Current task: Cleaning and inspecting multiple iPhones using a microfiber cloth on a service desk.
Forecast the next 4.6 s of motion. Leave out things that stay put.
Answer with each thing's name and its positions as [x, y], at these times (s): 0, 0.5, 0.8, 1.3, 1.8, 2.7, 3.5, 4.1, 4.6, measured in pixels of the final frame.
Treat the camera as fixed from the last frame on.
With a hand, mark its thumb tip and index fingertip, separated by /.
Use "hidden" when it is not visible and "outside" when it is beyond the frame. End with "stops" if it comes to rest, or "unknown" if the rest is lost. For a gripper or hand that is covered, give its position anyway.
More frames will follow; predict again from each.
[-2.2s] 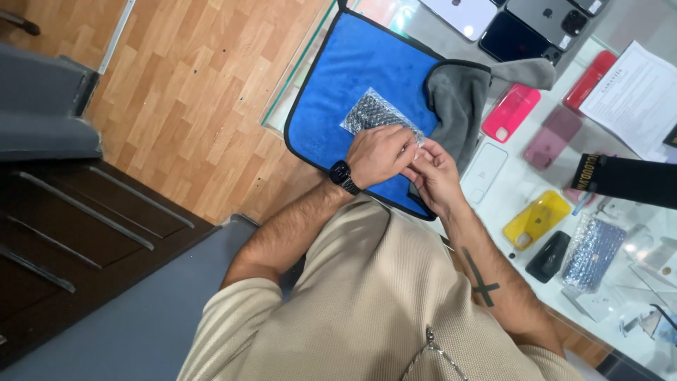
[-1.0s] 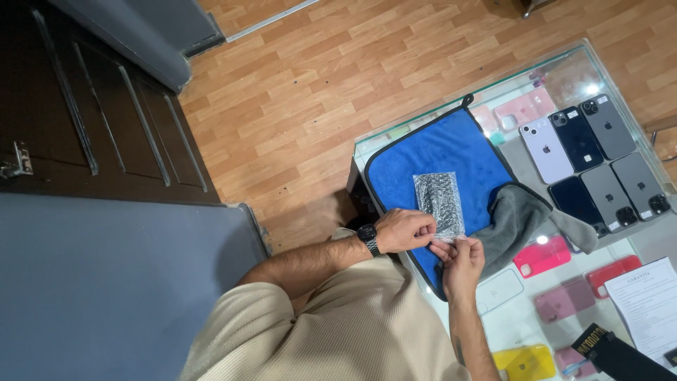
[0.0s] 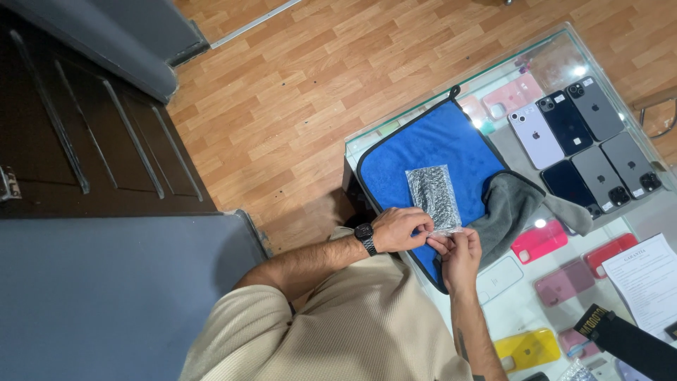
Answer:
bubble-wrapped dark phone: [434, 199] [435, 197] [437, 197] [453, 212] [508, 312] outside [516, 362] [531, 347] [548, 314]
bubble-wrapped blue phone: [578, 374] [578, 374] [578, 374] [578, 374] [578, 374] outside outside stops
left hand: [425, 235]/[427, 232] [427, 233]/[428, 231] [434, 233]/[437, 231] [449, 262]/[451, 254] [519, 270]/[552, 272] outside [523, 338]/[524, 338] [504, 298]/[502, 297] [477, 215]/[475, 217]
right hand: [457, 232]/[458, 232] [472, 229]/[464, 227] [451, 220]/[449, 217] [466, 239]/[468, 233] [520, 360]/[520, 346] outside outside outside [563, 305]/[590, 310]

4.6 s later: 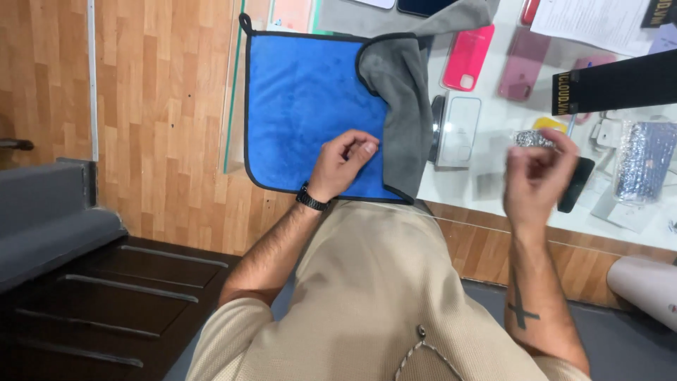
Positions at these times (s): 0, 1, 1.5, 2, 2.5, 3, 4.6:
lavender iPhone: [376, 2] outside outside [310, 100] [308, 117] [314, 126] [145, 277]
blue and grey microfiber cloth: [333, 114] [333, 114] [333, 114] [333, 114] [338, 125] [359, 121] hidden
left hand: [371, 147]/[375, 145] [295, 148]/[303, 140] [300, 146]/[306, 137] [293, 116]/[296, 99] [278, 106]/[291, 94] [287, 109]/[301, 103] [96, 299]/[113, 276]
right hand: [513, 149]/[539, 134] [340, 24]/outside [345, 28]/outside [299, 133]/[313, 106] [353, 85]/[366, 62] [470, 81]/[463, 76] unknown

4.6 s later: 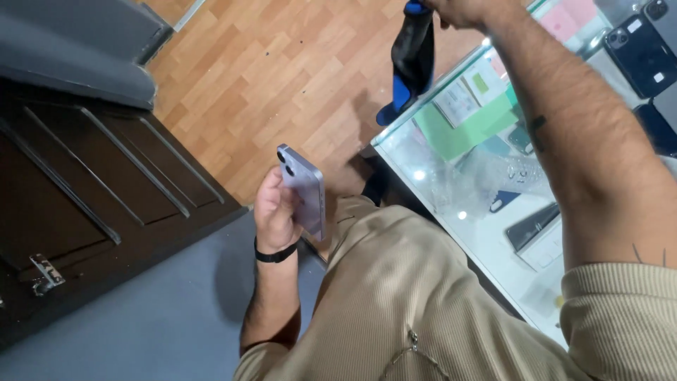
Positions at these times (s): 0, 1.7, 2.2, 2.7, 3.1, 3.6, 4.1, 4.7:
lavender iPhone: [303, 192] [323, 202] [387, 145] [471, 203] [491, 226] [506, 183] [555, 210] [557, 200]
blue and grey microfiber cloth: hidden hidden hidden [572, 162] [495, 194] [488, 190] [506, 190] [492, 172]
left hand: [283, 187]/[294, 175] [308, 195]/[315, 192] [377, 136]/[354, 76] [487, 197]/[488, 169] [509, 224]/[518, 213] [523, 178]/[523, 161] [572, 208]/[576, 187] [520, 203]/[563, 175]

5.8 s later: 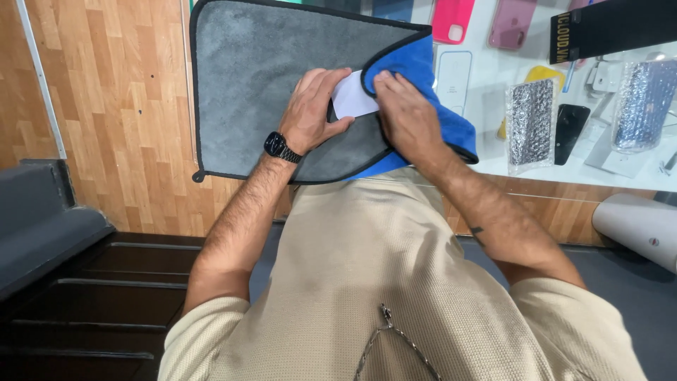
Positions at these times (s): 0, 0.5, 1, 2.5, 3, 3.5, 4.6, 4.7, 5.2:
lavender iPhone: [354, 95] [377, 92] [365, 92] [367, 92] [376, 90] [374, 91] [340, 102] [343, 96] [338, 108]
left hand: [349, 121]/[348, 72] [351, 121]/[348, 71] [349, 120]/[347, 73] [347, 121]/[343, 92] [351, 121]/[342, 94] [349, 123]/[345, 94] [348, 123]/[341, 83] [346, 121]/[336, 75] [343, 124]/[341, 59]
right hand: [383, 99]/[376, 77] [481, 88]/[483, 63] [395, 108]/[385, 89] [403, 90]/[392, 62] [452, 78]/[442, 54] [415, 85]/[410, 68] [354, 116]/[340, 97] [372, 121]/[357, 101] [344, 107]/[330, 92]

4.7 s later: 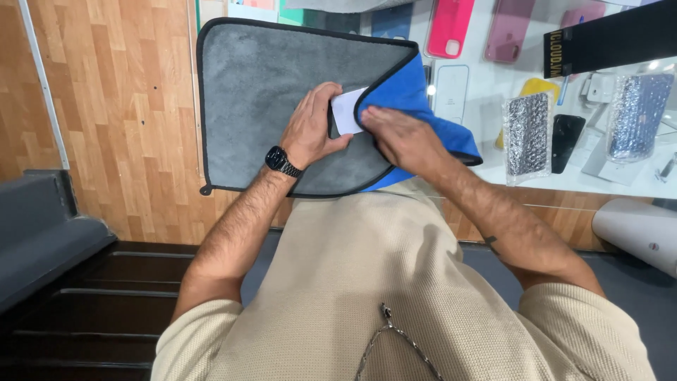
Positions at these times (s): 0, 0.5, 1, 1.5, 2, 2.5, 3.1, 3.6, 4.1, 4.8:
lavender iPhone: [348, 111] [343, 124] [377, 105] [363, 111] [378, 124] [355, 97] [338, 106] [351, 97] [341, 106] [328, 104]
blue and grey microfiber cloth: [323, 108] [323, 109] [333, 111] [333, 115] [340, 111] [329, 108] [315, 107] [321, 103] [319, 106] [311, 105]
left hand: [350, 135]/[341, 91] [347, 138]/[346, 78] [349, 137]/[354, 88] [352, 136]/[355, 91] [354, 153]/[354, 111] [342, 130]/[318, 71] [334, 133]/[324, 85] [336, 133]/[325, 89] [334, 134]/[327, 92] [329, 140]/[308, 81]
right hand: [376, 136]/[362, 117] [349, 122]/[335, 108] [431, 125]/[421, 103] [391, 135]/[387, 114] [501, 110]/[494, 97] [455, 92]/[448, 78] [369, 110]/[355, 93] [384, 102]/[374, 89] [366, 88]/[357, 71] [342, 140]/[329, 129]

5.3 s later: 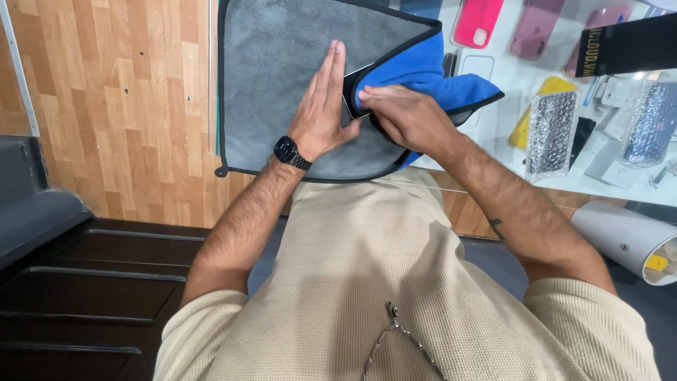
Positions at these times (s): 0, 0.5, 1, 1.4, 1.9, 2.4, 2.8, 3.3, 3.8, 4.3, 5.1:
lavender iPhone: [353, 89] [347, 110] [370, 81] [352, 85] [349, 107] [383, 83] [374, 79] [385, 79] [395, 79] [408, 79] [413, 78]
blue and grey microfiber cloth: [341, 87] [333, 86] [339, 93] [338, 95] [343, 91] [355, 91] [351, 90] [342, 86] [364, 92] [374, 91] [385, 92]
left hand: [355, 120]/[339, 50] [352, 118]/[343, 47] [353, 121]/[352, 57] [339, 118]/[340, 54] [359, 115]/[343, 50] [358, 117]/[346, 47] [360, 116]/[356, 46] [364, 113]/[352, 49] [360, 116]/[365, 68] [388, 107]/[392, 50] [392, 103]/[398, 44]
right hand: [377, 110]/[362, 103] [351, 102]/[331, 94] [392, 120]/[377, 113] [361, 136]/[349, 122] [360, 104]/[350, 78] [427, 73]/[425, 40] [388, 128]/[377, 107] [351, 114]/[338, 103] [448, 82]/[446, 54] [478, 85]/[485, 60] [477, 84]/[485, 59]

